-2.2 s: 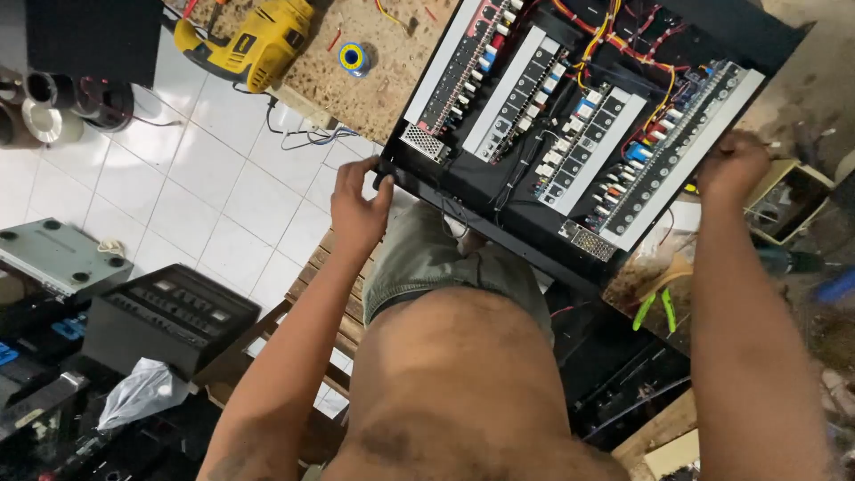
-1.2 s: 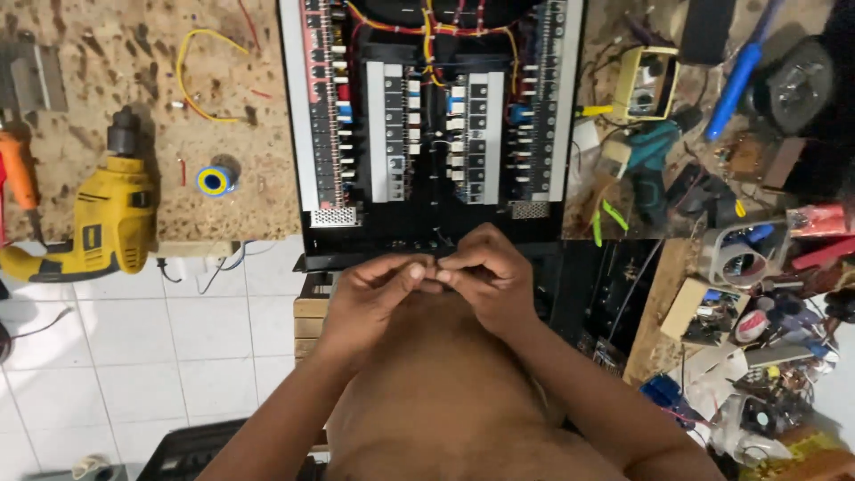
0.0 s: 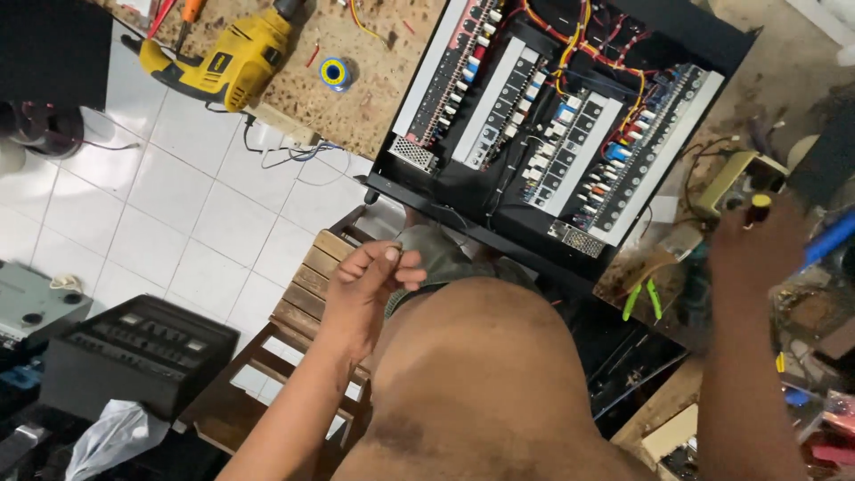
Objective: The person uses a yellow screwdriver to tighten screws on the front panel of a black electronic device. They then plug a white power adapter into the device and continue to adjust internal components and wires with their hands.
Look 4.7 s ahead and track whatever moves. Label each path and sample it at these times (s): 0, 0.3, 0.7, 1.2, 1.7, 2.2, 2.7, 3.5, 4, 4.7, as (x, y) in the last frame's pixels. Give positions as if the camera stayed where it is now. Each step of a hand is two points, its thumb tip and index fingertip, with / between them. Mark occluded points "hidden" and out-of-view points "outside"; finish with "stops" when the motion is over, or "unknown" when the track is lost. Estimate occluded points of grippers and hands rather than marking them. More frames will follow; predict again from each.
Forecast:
yellow and black screwdriver: (759, 207) (572, 276) (492, 267) (498, 207) (483, 197) (482, 220) (556, 220) (547, 222) (537, 217) (535, 207)
small metal screw: hidden hidden hidden hidden hidden hidden (445, 196) (456, 200) (447, 183) (447, 174)
left hand: (392, 251)/(402, 252) (468, 252)/(475, 254) (470, 235)/(478, 240) (433, 168)/(397, 125) (430, 163)/(397, 127) (451, 206)/(455, 209) (430, 202)/(446, 199) (447, 204)/(464, 200) (440, 187)/(455, 183) (432, 184)/(442, 182)
right hand: (748, 212)/(764, 206) (545, 266)/(551, 260) (473, 249)/(473, 239) (483, 196)/(486, 192) (470, 188)/(470, 185) (459, 210)/(459, 200) (569, 232)/(587, 210) (562, 240)/(594, 228) (560, 239)/(600, 189) (557, 226)/(582, 190)

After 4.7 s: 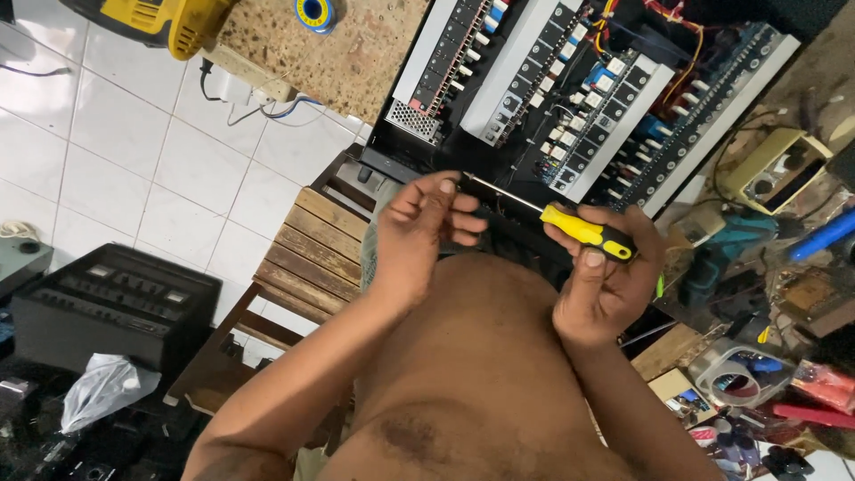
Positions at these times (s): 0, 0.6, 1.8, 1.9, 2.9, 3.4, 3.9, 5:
yellow and black screwdriver: (574, 226) (544, 191) (508, 163) (507, 162) (485, 153) (482, 153) (479, 153) (453, 124)
small metal screw: (468, 175) (467, 154) hidden hidden hidden hidden hidden hidden
left hand: (448, 185)/(457, 177) (433, 141)/(395, 108) (433, 119)/(443, 116) (433, 121)/(443, 117) (436, 128)/(446, 123) (435, 130)/(446, 122) (437, 128)/(446, 118) (440, 130)/(446, 108)
right hand: (599, 252)/(635, 212) (554, 211)/(577, 178) (514, 182)/(524, 152) (514, 182)/(525, 151) (490, 170)/(494, 143) (488, 169)/(490, 142) (484, 168)/(486, 141) (461, 137)/(462, 96)

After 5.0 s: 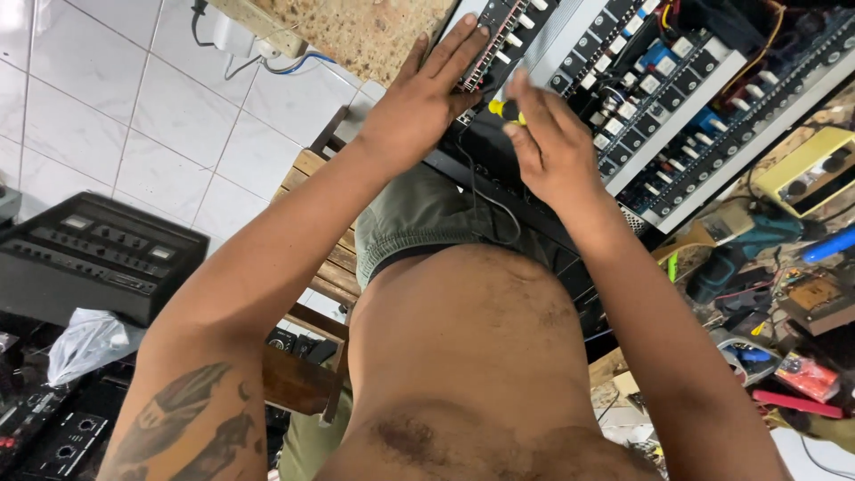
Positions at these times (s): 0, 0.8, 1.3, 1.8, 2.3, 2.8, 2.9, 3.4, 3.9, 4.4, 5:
yellow and black screwdriver: (505, 110) (508, 90) (498, 120) (500, 149) hidden hidden hidden hidden hidden hidden (715, 248)
left hand: (477, 108)/(486, 83) (472, 113)/(483, 93) (446, 108)/(410, 41) (449, 108)/(419, 43) (450, 106)/(423, 43) (448, 106)/(423, 44) (448, 107)/(423, 45) (445, 112)/(421, 50) (447, 111)/(424, 51) (446, 115)/(424, 49) (453, 93)/(427, 40)
right hand: (507, 123)/(525, 80) (513, 104)/(518, 66) (532, 123)/(521, 134) (501, 142)/(514, 158) (485, 121)/(484, 153) (476, 153)/(494, 135) (484, 152)/(492, 150) (480, 137)/(488, 141) (460, 136)/(473, 152) (472, 110)/(473, 123) (739, 276)/(763, 269)

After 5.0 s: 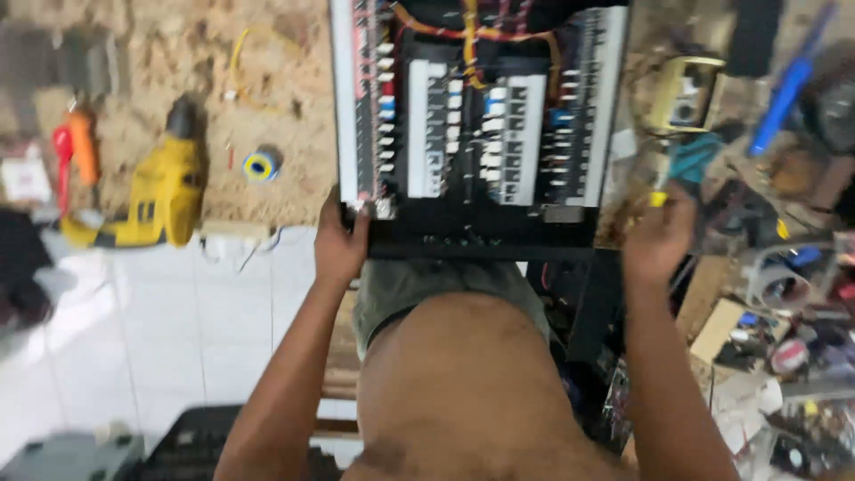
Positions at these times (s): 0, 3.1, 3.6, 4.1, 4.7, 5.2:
yellow and black screwdriver: (659, 191) (646, 120) stops
small white glue bottle: hidden outside (662, 147) (462, 336) (456, 340) (545, 340)
right hand: (663, 207)/(674, 192) outside (672, 158)/(657, 130) (472, 348)/(456, 320) (473, 342)/(460, 333) (575, 337)/(546, 326)

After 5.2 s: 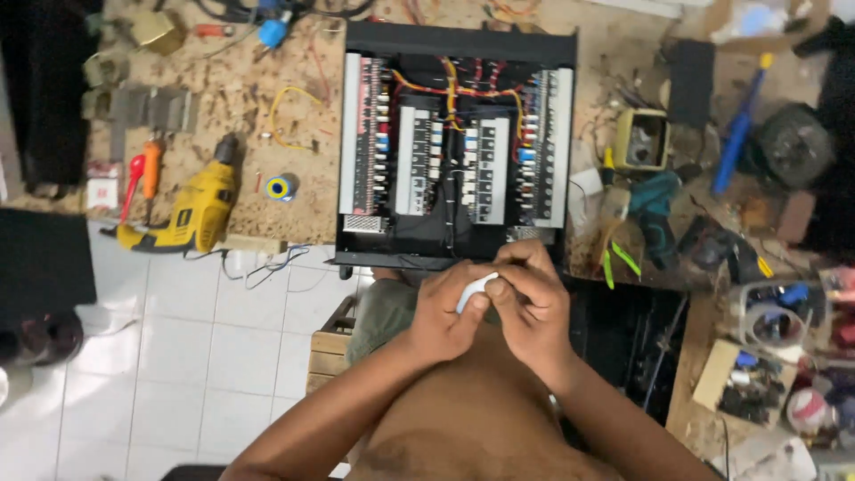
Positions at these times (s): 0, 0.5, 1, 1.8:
small white glue bottle: (474, 290) (339, 279) (225, 246) (138, 238)
left hand: (479, 289)/(491, 279) (348, 283)/(354, 278) (249, 246)/(245, 239) (146, 238)/(149, 223)
right hand: (491, 276)/(472, 274) (330, 257)/(322, 279) (209, 218)/(206, 240) (308, 169)/(315, 167)

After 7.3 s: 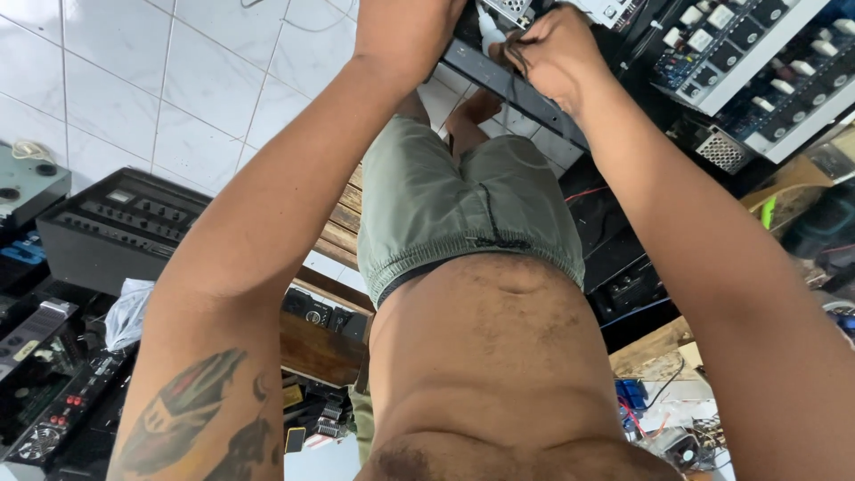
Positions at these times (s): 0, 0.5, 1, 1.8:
small white glue bottle: (490, 31) (487, 27) (550, 56) (691, 76)
right hand: (506, 47)/(537, 52) (500, 47)/(520, 45) (569, 61)/(568, 51) (686, 92)/(685, 73)

